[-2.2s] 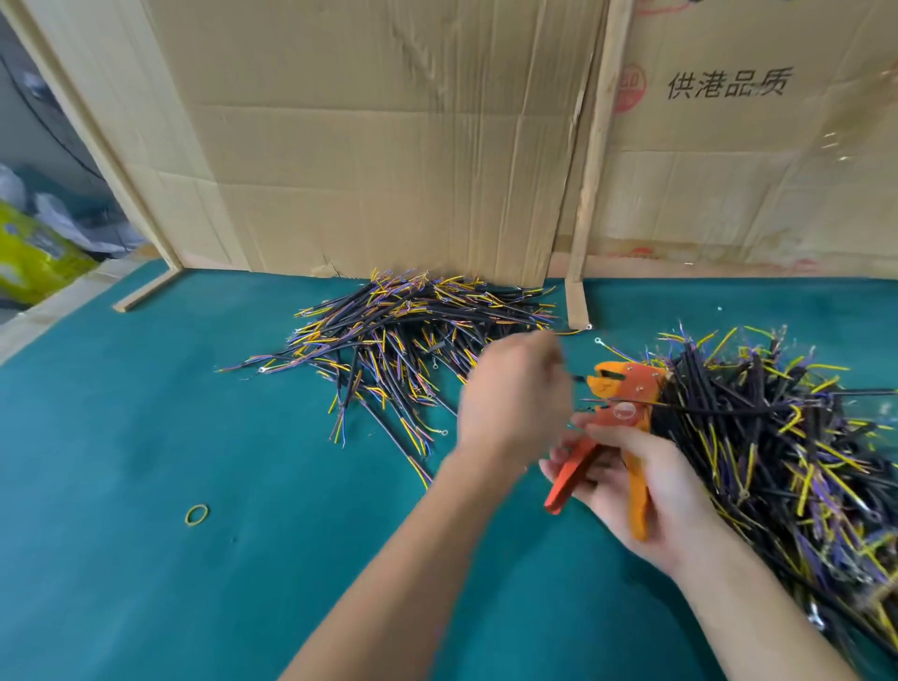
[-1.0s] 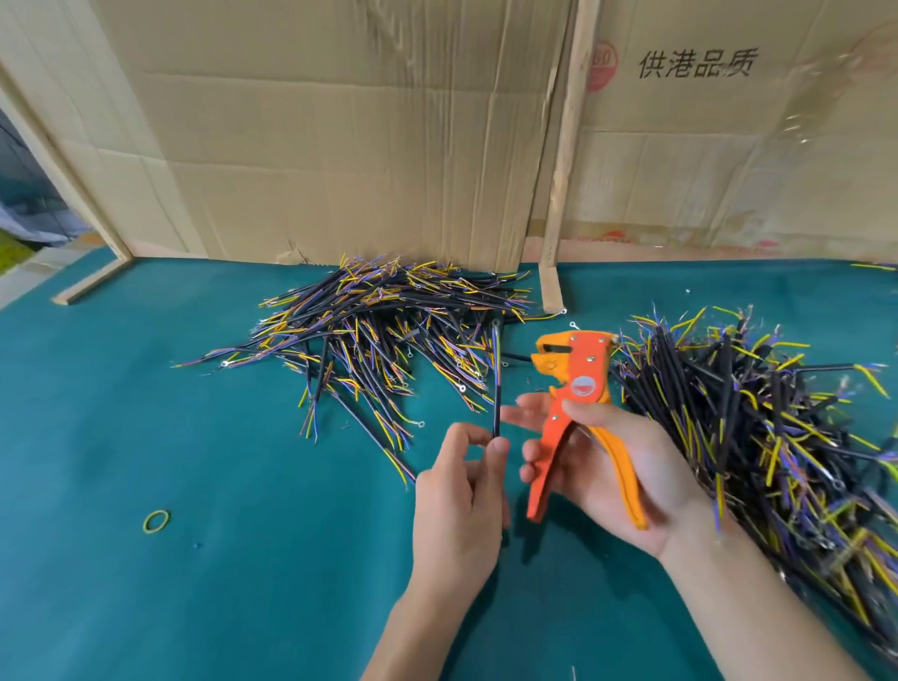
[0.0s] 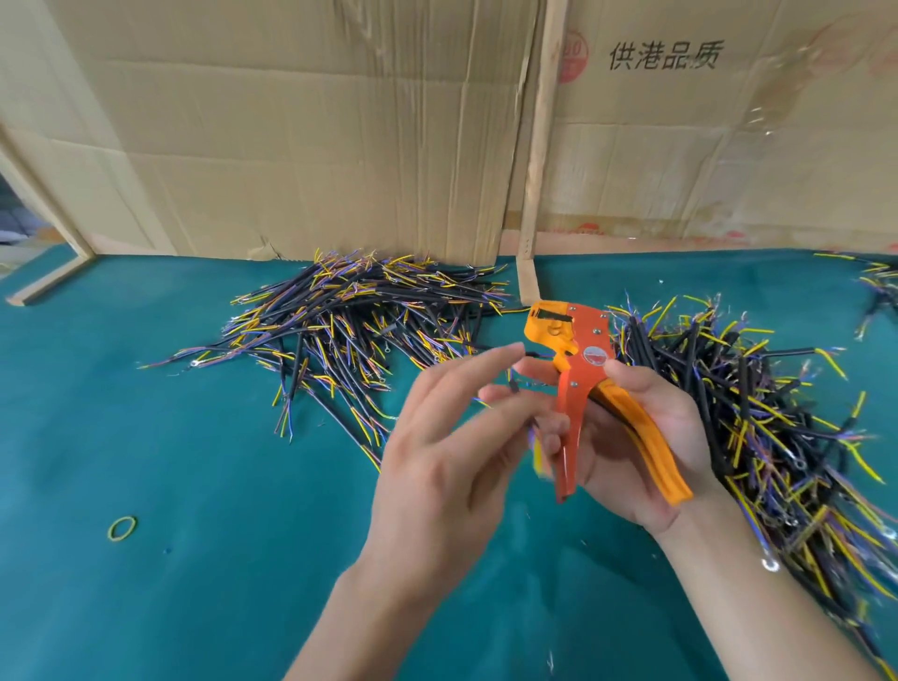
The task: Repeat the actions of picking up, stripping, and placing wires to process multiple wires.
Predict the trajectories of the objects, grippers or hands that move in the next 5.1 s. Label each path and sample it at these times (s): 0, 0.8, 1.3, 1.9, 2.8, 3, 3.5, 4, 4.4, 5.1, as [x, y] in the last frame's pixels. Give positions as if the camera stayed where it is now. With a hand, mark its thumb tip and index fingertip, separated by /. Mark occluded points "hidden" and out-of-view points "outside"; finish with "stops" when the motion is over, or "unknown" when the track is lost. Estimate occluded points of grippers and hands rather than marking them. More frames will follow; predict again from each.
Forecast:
orange wire stripper: [589, 359] [541, 377] [563, 368] [559, 366] [553, 369] [551, 369] [547, 370] [542, 374] [538, 384] [541, 386]
black cable with colored wire ends: [525, 414] [387, 401] [446, 407] [457, 391] [460, 392] [460, 392] [458, 390] [446, 382] stops
left hand: [522, 410]/[540, 396] [385, 403]/[392, 411] [465, 380]/[474, 382] [478, 379]/[489, 376] [473, 379]/[485, 369] [471, 380]/[483, 372] [471, 377]/[479, 374] [469, 362]/[482, 360] [452, 368]/[466, 367] [452, 367]/[467, 364]
right hand: [594, 364]/[510, 376] [506, 399]/[483, 394] [530, 396]/[498, 380] [525, 395]/[495, 368] [522, 393]/[489, 367] [515, 398]/[487, 370] [514, 395]/[484, 369] [514, 394]/[480, 386] [503, 410]/[474, 405] [499, 414]/[481, 420]

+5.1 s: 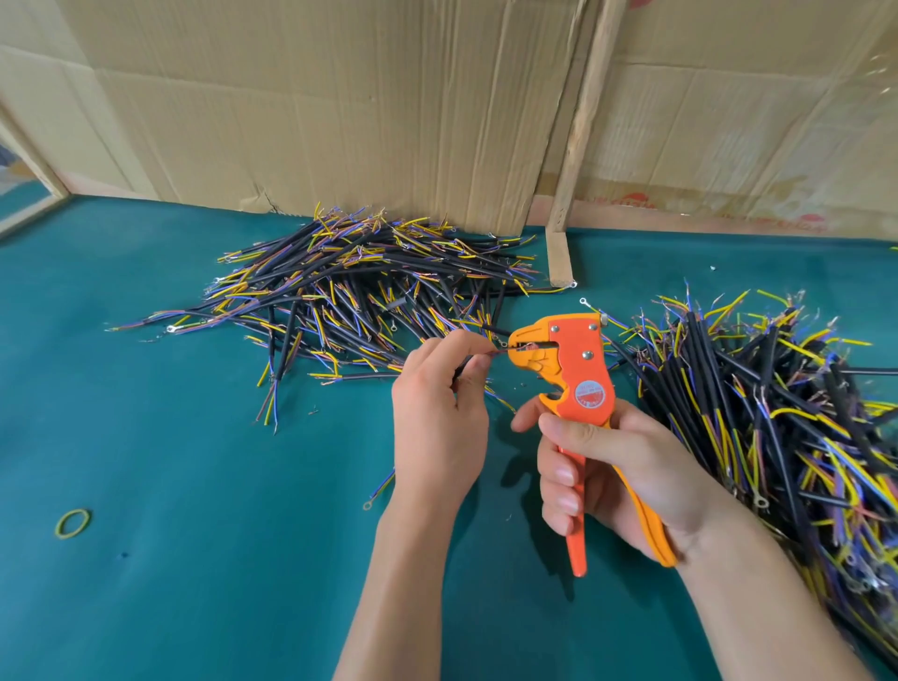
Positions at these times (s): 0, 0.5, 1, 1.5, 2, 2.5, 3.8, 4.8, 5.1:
orange wire stripper: [589, 395] [585, 395] [587, 394] [594, 378] [589, 373] [581, 377] [605, 364] [582, 393] [581, 395]
black cable with colored wire ends: [459, 374] [456, 374] [455, 374] [454, 375] [475, 385] [483, 386] [476, 382] [473, 371] [473, 370]
left hand: [474, 357]/[493, 356] [468, 358]/[491, 355] [467, 359]/[490, 357] [476, 356]/[486, 360] [493, 376]/[505, 373] [502, 376]/[504, 376] [520, 384]/[493, 369] [486, 372]/[493, 357] [485, 373]/[494, 359]
right hand: [534, 426]/[510, 430] [538, 440]/[507, 433] [532, 432]/[512, 435] [543, 421]/[515, 401] [532, 411]/[509, 370] [528, 414]/[503, 367] [559, 398]/[508, 353] [539, 454]/[502, 426] [534, 449]/[502, 435]

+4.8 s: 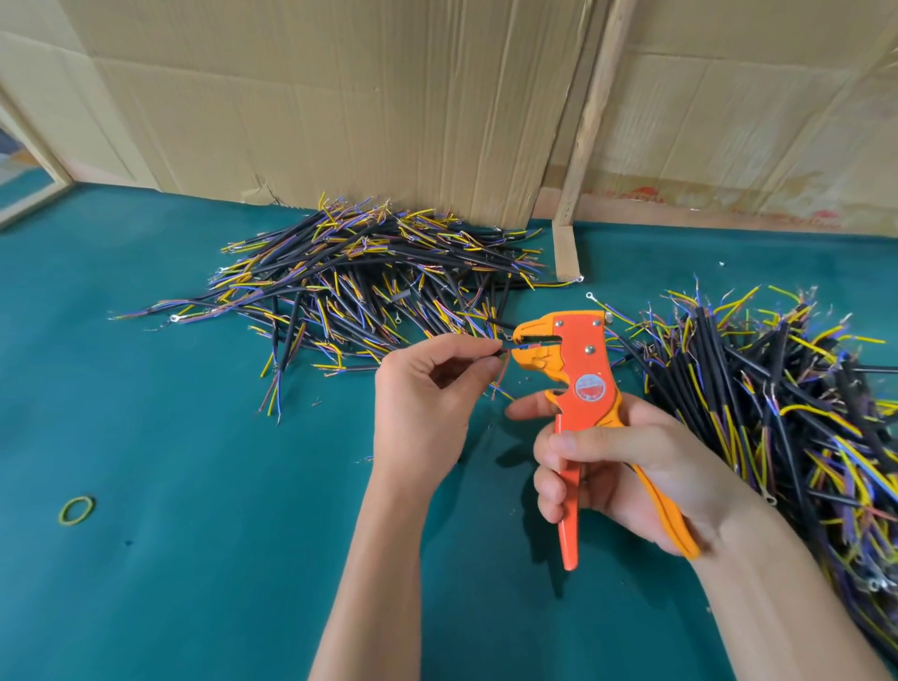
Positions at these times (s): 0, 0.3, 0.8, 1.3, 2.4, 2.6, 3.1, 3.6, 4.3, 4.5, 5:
orange wire stripper: [589, 388] [588, 389] [589, 386] [592, 386] [599, 376] [602, 378] [589, 390] [609, 381] [608, 379] [608, 376] [623, 367]
black cable with colored wire ends: [478, 364] [479, 363] [478, 361] [478, 359] [481, 361] [483, 360] [554, 308] hidden hidden hidden hidden
black cable with colored wire ends: hidden hidden hidden hidden hidden hidden hidden hidden [459, 367] [467, 368] [494, 360]
left hand: [492, 365]/[499, 350] [490, 366]/[500, 352] [488, 364]/[496, 356] [487, 360]/[496, 353] [491, 363]/[502, 353] [490, 361]/[502, 352] [583, 281]/[593, 292] [506, 300]/[512, 301] [473, 369]/[483, 361] [481, 369]/[498, 362] [509, 370]/[519, 348]
right hand: [545, 448]/[508, 420] [540, 442]/[507, 429] [535, 429]/[504, 423] [545, 447]/[510, 423] [542, 412]/[514, 410] [545, 408]/[510, 409] [542, 440]/[515, 419] [559, 427]/[528, 400] [568, 402]/[528, 388] [554, 414]/[527, 385] [572, 401]/[542, 377]

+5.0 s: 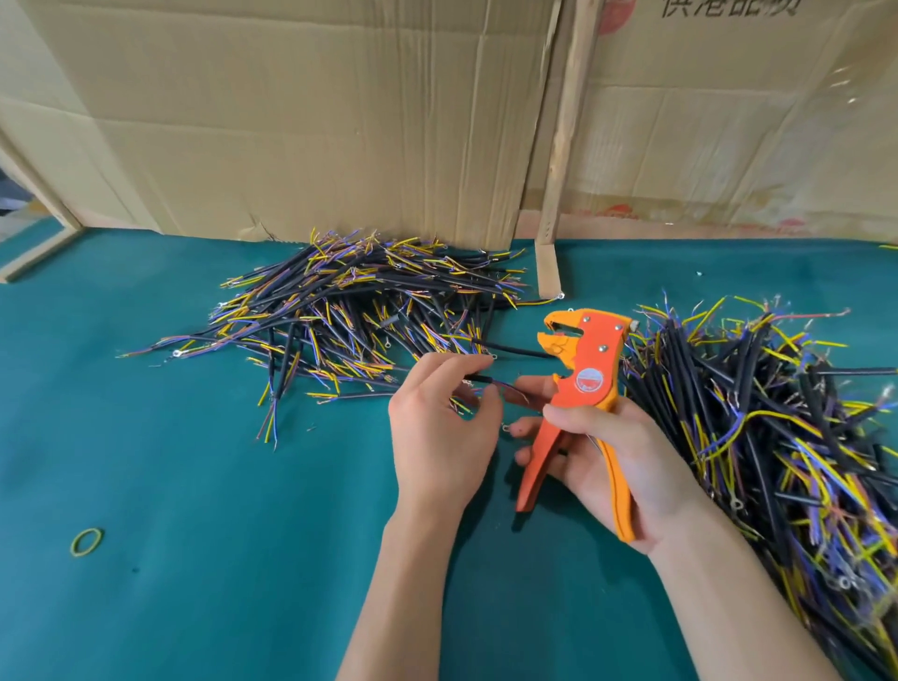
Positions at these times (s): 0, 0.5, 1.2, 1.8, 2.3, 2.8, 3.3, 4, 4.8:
orange wire stripper: [589, 381] [606, 370] [603, 370] [608, 371] [598, 375] [588, 381] [559, 392] [593, 376] [557, 401]
black cable with colored wire ends: [473, 379] [471, 378] [469, 380] [467, 386] [464, 399] [464, 391] [459, 380] [466, 379] [455, 380]
left hand: [488, 388]/[495, 366] [486, 373]/[493, 364] [499, 369]/[501, 368] [496, 371]/[501, 378] [490, 379]/[502, 389] [485, 371]/[501, 367] [482, 370]/[494, 369] [485, 372]/[489, 369] [473, 377]/[482, 365]
right hand: [543, 415]/[515, 394] [559, 403]/[526, 368] [562, 399]/[523, 363] [564, 394]/[523, 356] [552, 404]/[520, 360] [544, 408]/[512, 378] [514, 420]/[484, 399] [549, 393]/[516, 375] [511, 441]/[486, 426]

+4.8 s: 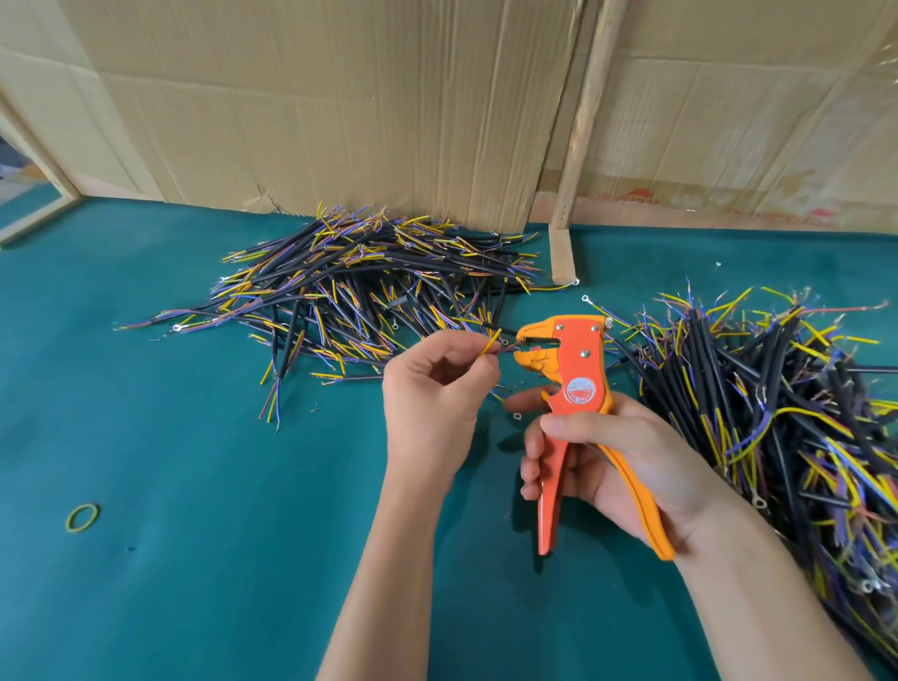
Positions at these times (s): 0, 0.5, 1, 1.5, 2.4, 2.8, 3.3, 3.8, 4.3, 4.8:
orange wire stripper: [579, 390] [579, 393] [572, 394] [578, 392] [577, 392] [572, 393] [579, 392] [590, 381] [589, 407] [585, 403]
black cable with colored wire ends: [470, 365] [452, 357] [468, 357] [466, 354] [466, 355] [466, 353] [467, 353] [478, 358] [466, 360] [476, 365]
left hand: [489, 363]/[499, 350] [464, 343]/[481, 341] [483, 345]/[501, 341] [482, 344]/[499, 337] [482, 342]/[500, 335] [483, 342]/[500, 334] [485, 344]/[504, 335] [502, 350]/[510, 339] [482, 354]/[493, 346] [504, 364]/[510, 348]
right hand: [531, 431]/[502, 414] [535, 436]/[503, 420] [513, 439]/[491, 416] [517, 433]/[497, 412] [512, 434]/[494, 411] [513, 445]/[494, 414] [513, 431]/[495, 411] [520, 418]/[507, 399] [544, 467]/[512, 435] [537, 459]/[514, 428]

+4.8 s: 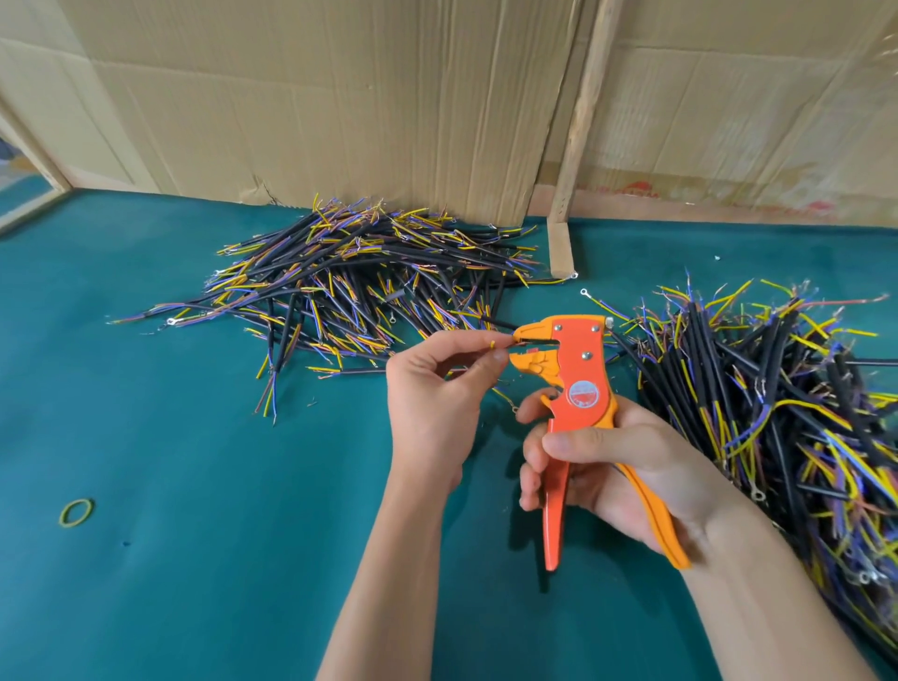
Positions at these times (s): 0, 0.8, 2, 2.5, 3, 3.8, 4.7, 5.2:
orange wire stripper: [584, 395] [596, 391] [591, 384] [601, 389] [589, 380] [648, 360] [633, 353] [587, 383]
black cable with colored wire ends: [474, 358] [479, 363] [478, 363] [486, 332] hidden hidden hidden hidden
black cable with colored wire ends: hidden hidden hidden hidden hidden [507, 371] [517, 389] [458, 373]
left hand: [502, 357]/[509, 341] [512, 362]/[510, 351] [510, 363]/[508, 354] [505, 321]/[505, 316] [524, 304]/[526, 306] [506, 378]/[518, 364] [526, 378]/[529, 362] [433, 318]/[410, 347]
right hand: [536, 450]/[512, 420] [546, 425]/[527, 418] [527, 429]/[526, 418] [545, 417]/[528, 398] [548, 399]/[533, 381] [602, 383]/[580, 334] [593, 380]/[569, 330] [557, 413]/[521, 390]

